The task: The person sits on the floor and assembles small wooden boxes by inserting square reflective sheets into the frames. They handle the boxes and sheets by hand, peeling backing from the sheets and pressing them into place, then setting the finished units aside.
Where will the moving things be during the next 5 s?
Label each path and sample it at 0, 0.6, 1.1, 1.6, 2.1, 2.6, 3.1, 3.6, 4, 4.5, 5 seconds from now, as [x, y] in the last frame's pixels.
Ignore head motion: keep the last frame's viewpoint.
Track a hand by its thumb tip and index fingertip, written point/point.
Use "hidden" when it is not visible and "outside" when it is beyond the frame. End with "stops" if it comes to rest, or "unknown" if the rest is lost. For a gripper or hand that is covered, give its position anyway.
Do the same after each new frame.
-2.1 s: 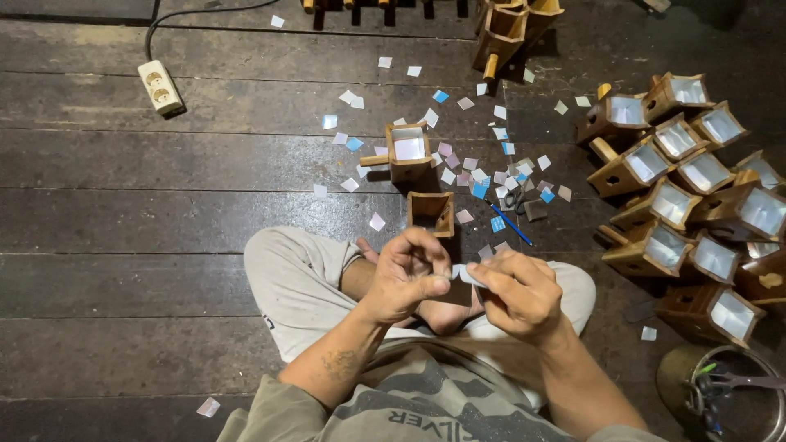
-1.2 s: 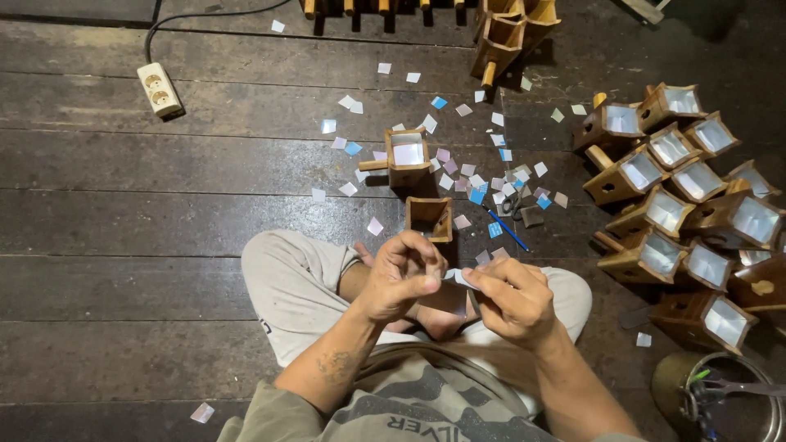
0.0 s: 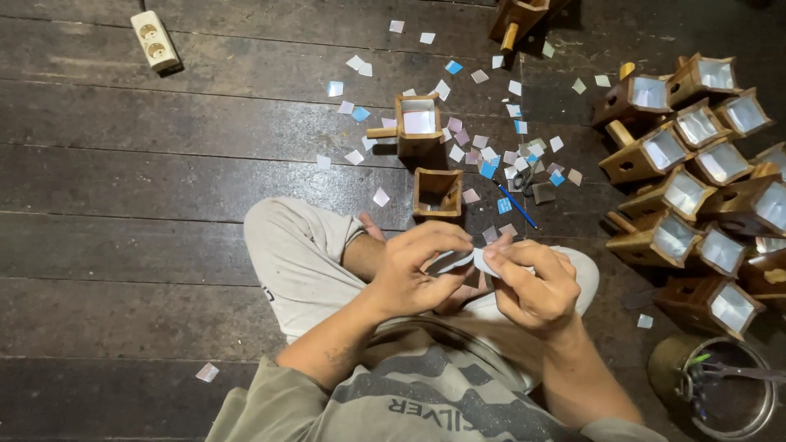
folded silver reflective sheet: [468, 264] [476, 254] [471, 248] [472, 263] [470, 270] [469, 262] stops
left hand: [471, 268]/[470, 247] [454, 248]/[466, 242] [460, 238]/[466, 227] [453, 243]/[469, 245] [456, 257]/[476, 248] [448, 257]/[469, 251] [448, 259]/[465, 251] [452, 257]/[472, 256] [456, 243]/[471, 250] [460, 244]/[465, 252] [455, 243]/[464, 249]
right hand: [495, 258]/[483, 259] [508, 250]/[506, 247] [496, 246]/[491, 255] [488, 261]/[492, 241] [490, 262]/[480, 257] [488, 268]/[487, 248] [492, 270]/[492, 255] [491, 280]/[497, 268] [488, 284]/[494, 255] [482, 284]/[492, 267] [498, 263]/[501, 257]

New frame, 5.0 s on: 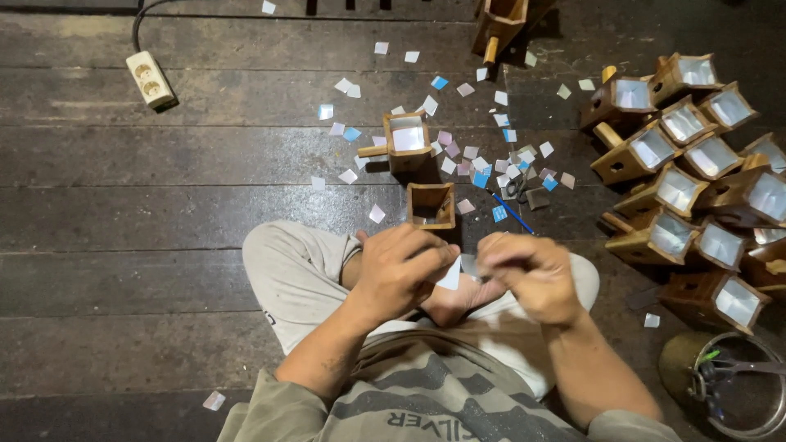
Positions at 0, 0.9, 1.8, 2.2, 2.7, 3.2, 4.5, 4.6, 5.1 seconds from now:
folded silver reflective sheet: [458, 270] [453, 248] [451, 259] [456, 266] [461, 277] [459, 284] [459, 280] stops
left hand: [443, 250]/[453, 256] [435, 248]/[442, 231] [455, 258]/[450, 238] [450, 261]/[454, 236] [451, 278]/[447, 252] [447, 286]/[441, 264] [443, 278]/[439, 237] [444, 276]/[440, 239] [445, 272]/[440, 225]
right hand: [488, 268]/[490, 261] [490, 253]/[515, 254] [481, 254]/[468, 250] [484, 270]/[473, 261] [489, 282]/[480, 272] stops

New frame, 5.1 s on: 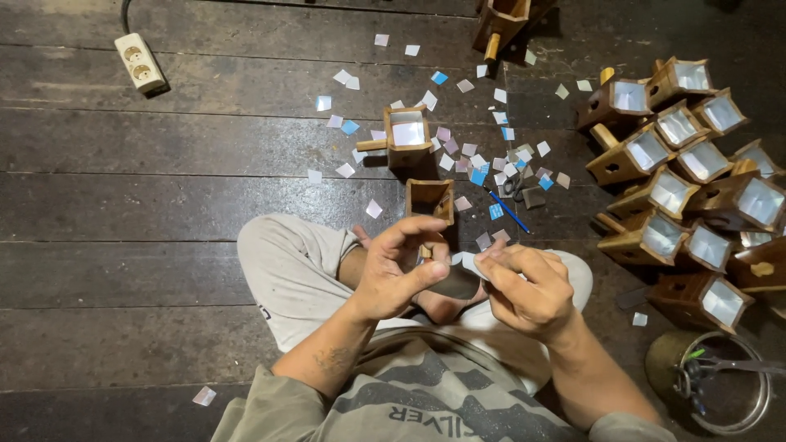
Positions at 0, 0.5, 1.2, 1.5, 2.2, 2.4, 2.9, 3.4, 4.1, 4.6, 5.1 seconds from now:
folded silver reflective sheet: [459, 274] [457, 274] [456, 273] [462, 269] [462, 249] [462, 258] [462, 269] [461, 279] stops
left hand: [449, 269]/[446, 222] [442, 267]/[438, 221] [444, 266]/[424, 233] [454, 272]/[461, 251] [437, 249]/[440, 228] [448, 247]/[455, 239] [447, 253]/[458, 253] [447, 268]/[465, 262] [460, 270]/[462, 258] [457, 277]/[459, 260] [452, 280]/[462, 263]
right hand: [485, 266]/[479, 269] [482, 269]/[474, 267] [481, 268]/[474, 269] [492, 275]/[483, 270] [484, 249]/[500, 246] [472, 264]/[485, 248] [471, 266]/[482, 249] [480, 272]/[472, 275] [480, 288]/[484, 275] [479, 289]/[480, 280] [483, 297]/[487, 291]

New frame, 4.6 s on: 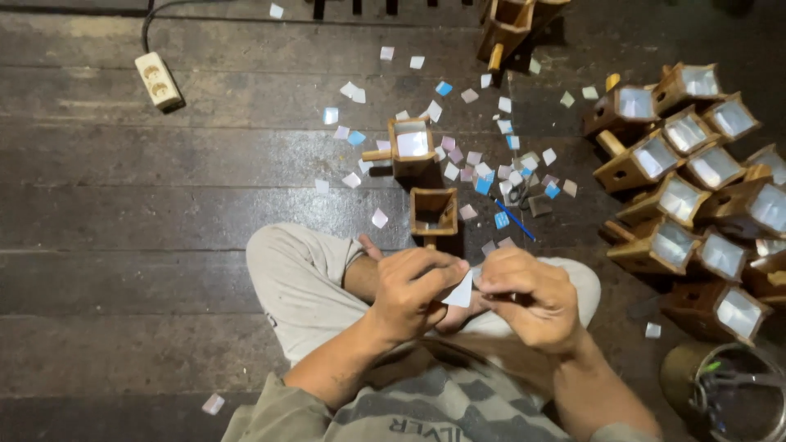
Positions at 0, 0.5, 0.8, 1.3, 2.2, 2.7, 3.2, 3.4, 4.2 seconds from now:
folded silver reflective sheet: [463, 290] [465, 291] [465, 289] [463, 274] [465, 262] [470, 283] [469, 284] [466, 282] [459, 275]
left hand: [460, 288]/[463, 270] [456, 290]/[465, 273] [447, 280]/[465, 275] [439, 274]/[462, 261] [456, 273]/[459, 251] [447, 276]/[459, 269] [452, 287]/[446, 264] [451, 284]/[440, 255] [445, 266]/[442, 227]
right hand: [483, 299]/[483, 291] [487, 307]/[490, 302] [488, 302]/[493, 290] [481, 290]/[488, 274] [497, 260]/[483, 261] [489, 292]/[484, 281] [495, 289]/[483, 281] [495, 283]/[482, 275] [491, 265]/[480, 262]

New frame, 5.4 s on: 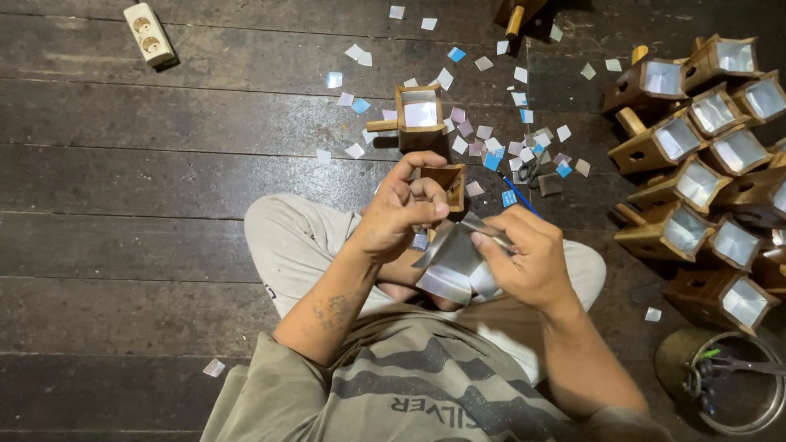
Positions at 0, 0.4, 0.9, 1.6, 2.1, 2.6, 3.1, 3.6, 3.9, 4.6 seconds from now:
folded silver reflective sheet: [457, 260] [459, 256] [460, 223] [454, 216] [447, 218] [446, 230] [437, 221] [458, 222] [438, 198] [439, 201]
left hand: [448, 211]/[441, 159] [446, 204]/[423, 142] [441, 221]/[432, 218] [435, 219]/[438, 225] [423, 211]/[428, 211] [429, 220]/[426, 184] [415, 219]/[416, 211] [425, 208]/[416, 193] [411, 199]/[415, 171] [431, 222]/[437, 176]
right hand: [477, 230]/[480, 232] [475, 231]/[479, 234] [491, 220]/[495, 215] [480, 218]/[482, 197] [462, 226]/[471, 205] [467, 217]/[462, 203] [458, 221]/[461, 205] [483, 234]/[487, 220] [457, 207]/[459, 197] [458, 204]/[460, 191]

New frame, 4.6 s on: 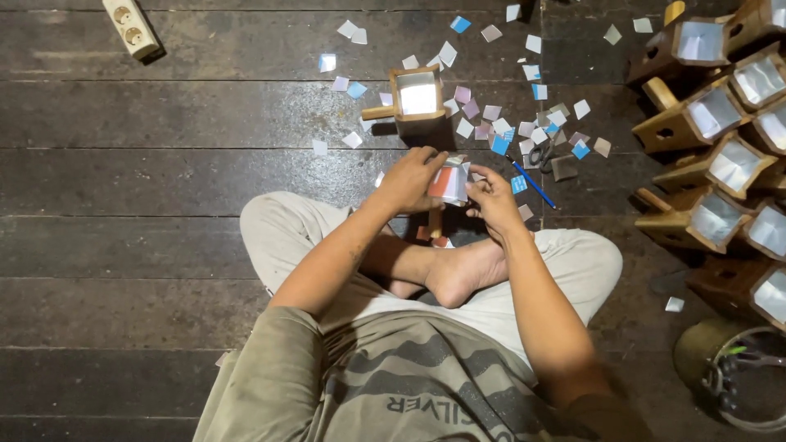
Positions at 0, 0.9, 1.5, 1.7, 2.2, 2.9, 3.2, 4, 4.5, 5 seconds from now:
folded silver reflective sheet: [448, 182] [451, 184] [451, 194] [449, 195] [458, 200] [459, 203] [463, 203] [465, 224] stops
small wooden box with peg handle: [445, 192] [462, 177] [457, 178] [459, 175] [468, 179] [479, 176] [489, 170] [490, 194] [499, 190] [508, 194]
left hand: [439, 205]/[446, 154] [442, 211]/[444, 165] [445, 221]/[453, 173] [434, 212]/[443, 159] [458, 167]/[457, 167] [465, 179]/[466, 172] [466, 183]/[465, 182] [468, 212]/[467, 189] [462, 203]/[467, 189] [463, 203]/[468, 187]
right hand: [469, 184]/[472, 169] [467, 186]/[470, 167] [456, 181]/[467, 154] [467, 196]/[474, 185] [477, 191]/[482, 184] [477, 193]/[484, 182] [474, 196]/[484, 172] [476, 200]/[474, 193] stops

